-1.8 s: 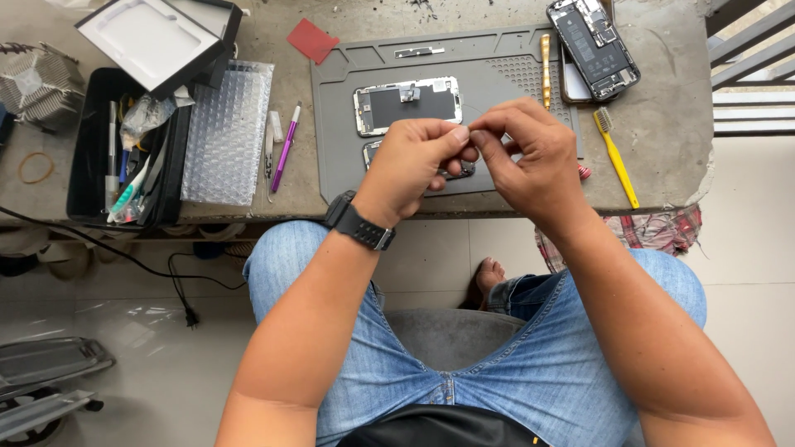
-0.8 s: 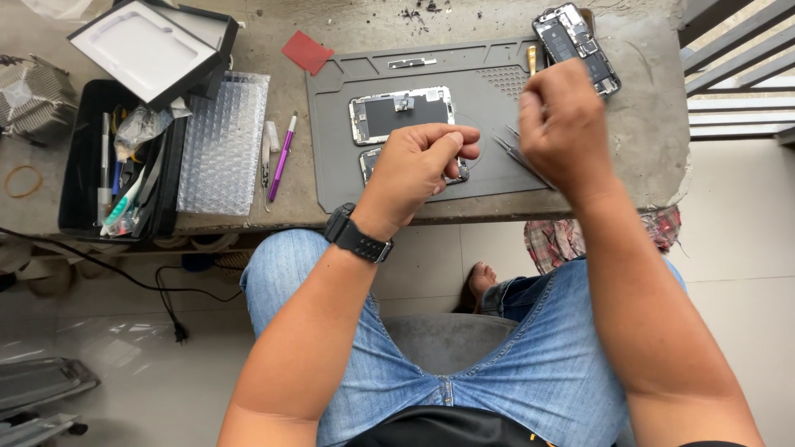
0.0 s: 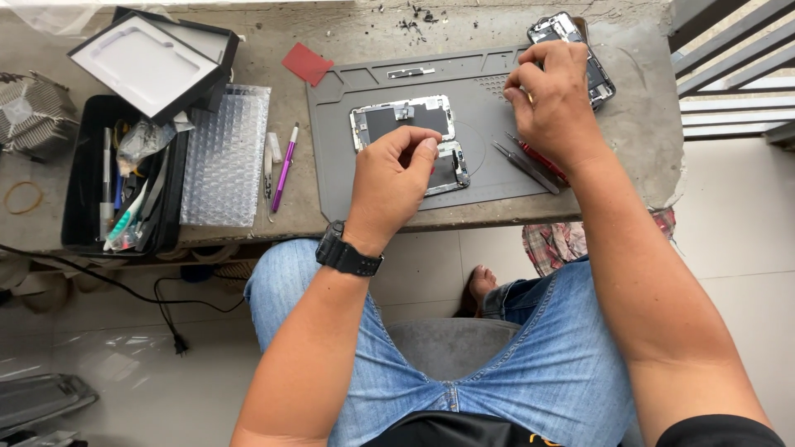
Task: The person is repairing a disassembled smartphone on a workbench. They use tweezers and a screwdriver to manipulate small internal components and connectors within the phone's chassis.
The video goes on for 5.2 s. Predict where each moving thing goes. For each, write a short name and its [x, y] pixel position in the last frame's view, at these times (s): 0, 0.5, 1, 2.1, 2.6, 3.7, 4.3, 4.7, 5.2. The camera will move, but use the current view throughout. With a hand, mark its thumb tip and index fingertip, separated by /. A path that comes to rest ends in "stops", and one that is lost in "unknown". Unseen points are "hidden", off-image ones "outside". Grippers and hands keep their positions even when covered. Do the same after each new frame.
left hand: [430, 145]/[443, 147] [434, 150]/[446, 151] [435, 152]/[447, 153] [435, 154]/[447, 154] [437, 154]/[448, 155] [434, 158]/[445, 141] [458, 185]/[452, 125] [463, 181]/[455, 123] [462, 179]/[452, 128]
right hand: [512, 86]/[514, 89] [522, 70]/[523, 73] [511, 75]/[517, 80] [518, 78]/[513, 83] [520, 74]/[517, 77] [480, 138]/[476, 140] [488, 167]/[475, 165] stops

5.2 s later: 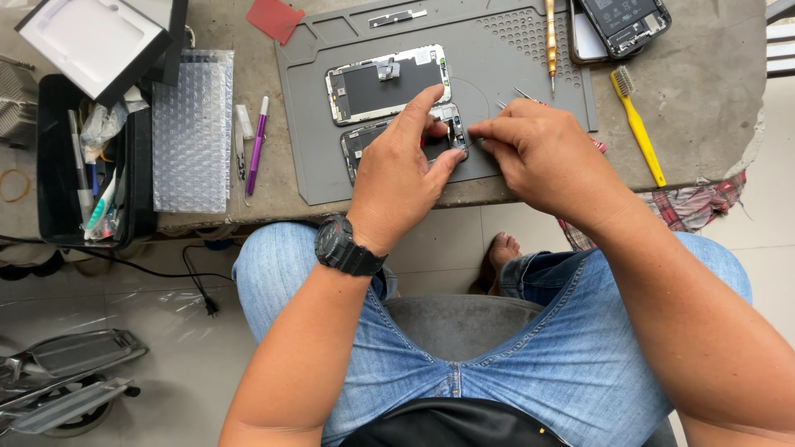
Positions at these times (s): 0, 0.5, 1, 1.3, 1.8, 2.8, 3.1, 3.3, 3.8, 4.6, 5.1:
left hand: [456, 156]/[442, 94] [456, 153]/[444, 95] [423, 144]/[434, 88] [422, 146]/[435, 88] [428, 140]/[440, 92] [427, 139]/[439, 94] [427, 138]/[437, 87] [425, 139]/[433, 85] [425, 141]/[436, 90] [442, 163]/[449, 90] [458, 162]/[463, 100]
right hand: [495, 140]/[469, 132] [475, 159]/[476, 161] [459, 168]/[478, 159] [468, 167]/[472, 155] [471, 152]/[465, 149] [465, 153]/[460, 148] [467, 150]/[462, 145] [466, 147]/[462, 143] [470, 151]/[465, 146] [469, 153]/[464, 155] [491, 143]/[473, 129]

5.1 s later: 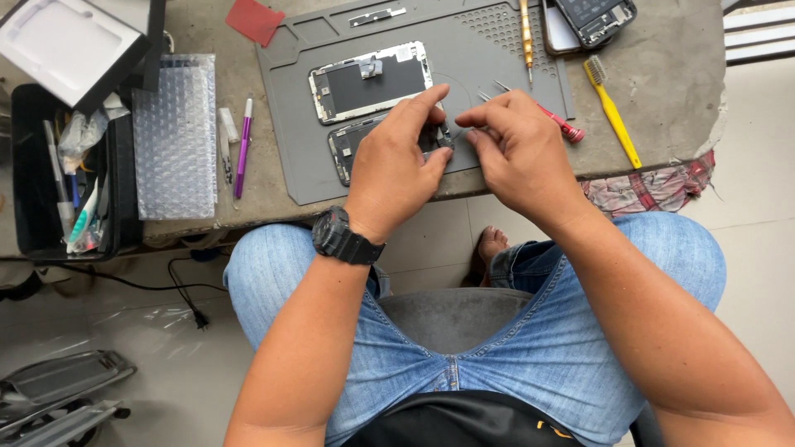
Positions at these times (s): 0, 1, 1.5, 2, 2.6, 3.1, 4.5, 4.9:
left hand: [445, 154]/[447, 93] [431, 124]/[434, 91] [429, 108]/[419, 54] [446, 126]/[446, 113] [451, 153]/[446, 119] [451, 149]/[446, 119] [448, 146]/[439, 119] [447, 145]/[438, 119]

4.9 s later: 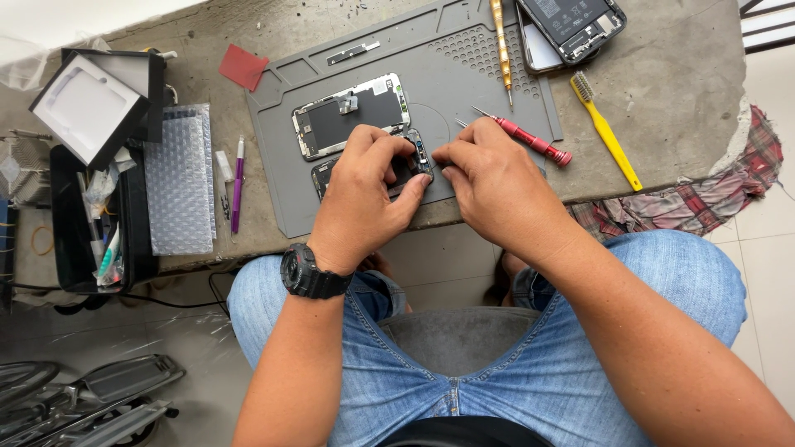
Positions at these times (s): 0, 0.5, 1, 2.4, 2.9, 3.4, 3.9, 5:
metal tweezers: [461, 124] [461, 124] [461, 124] hidden [489, 139] [496, 184] [507, 155] [476, 126]
right hand: [451, 168]/[438, 159] [449, 168]/[436, 157] [450, 170]/[438, 158] [470, 126]/[454, 122] [487, 143]/[493, 134] [503, 155]/[485, 133] [468, 165]/[461, 146] [451, 143]/[450, 132]

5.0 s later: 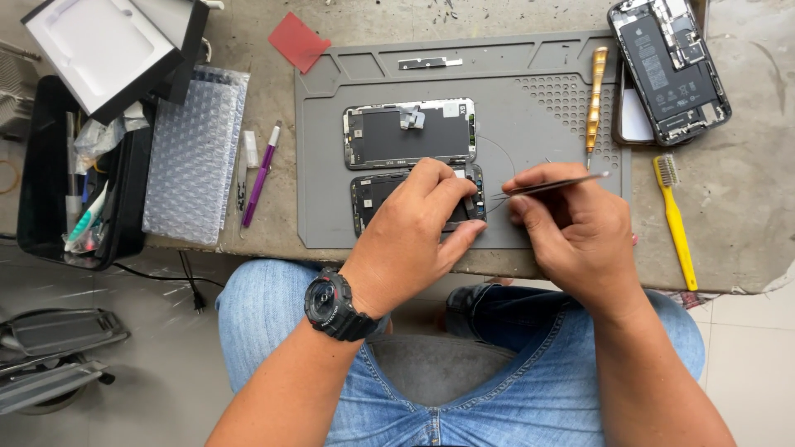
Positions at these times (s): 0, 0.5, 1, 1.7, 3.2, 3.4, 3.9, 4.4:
metal tweezers: [551, 185] [546, 186] [541, 187] [537, 190] [544, 183] [538, 185] stops
left hand: [478, 221]/[472, 191] [474, 222]/[488, 177] [475, 223]/[476, 193] [474, 223]/[478, 186] [471, 228]/[461, 197] [480, 226]/[463, 187] [475, 229]/[466, 195] [468, 209]/[467, 204]

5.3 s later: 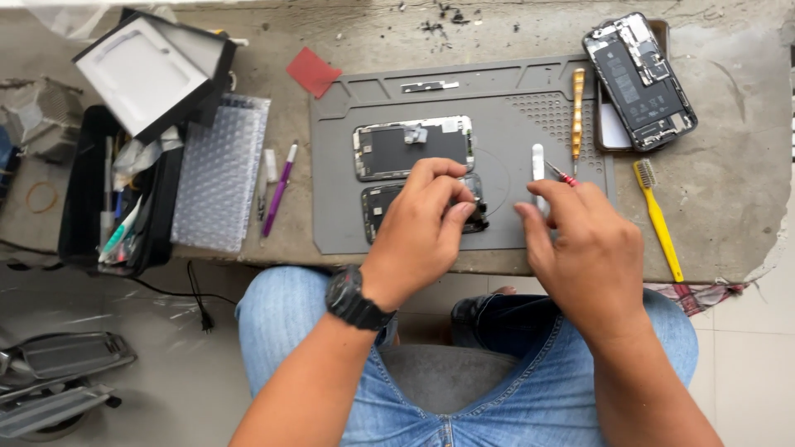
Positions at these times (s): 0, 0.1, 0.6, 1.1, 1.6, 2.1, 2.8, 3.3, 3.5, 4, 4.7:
metal tweezers: [539, 176] [515, 174] stops
small black speaker flex cable assembly: [477, 214] [480, 212] [482, 216] [495, 215] [497, 217] [499, 218] [496, 219] [480, 215] [477, 211] [474, 202] [474, 202]
left hand: [462, 204]/[467, 206] [460, 205]/[471, 205] [449, 212]/[476, 212] [436, 200]/[460, 189] [432, 196]/[454, 176] [435, 200]/[457, 181] [447, 207]/[451, 204] [465, 244]/[474, 207] [465, 238]/[469, 204] [464, 228]/[458, 190] [475, 228]/[471, 195]
right hand: [524, 206]/[535, 188] [514, 216]/[514, 201] [498, 215]/[501, 197] [510, 211]/[511, 202] [509, 209]/[502, 198] [512, 210]/[503, 204] [513, 212]/[504, 204] [505, 206]/[509, 181] [499, 201]/[498, 176] [505, 215]/[491, 197] [510, 213]/[485, 202]

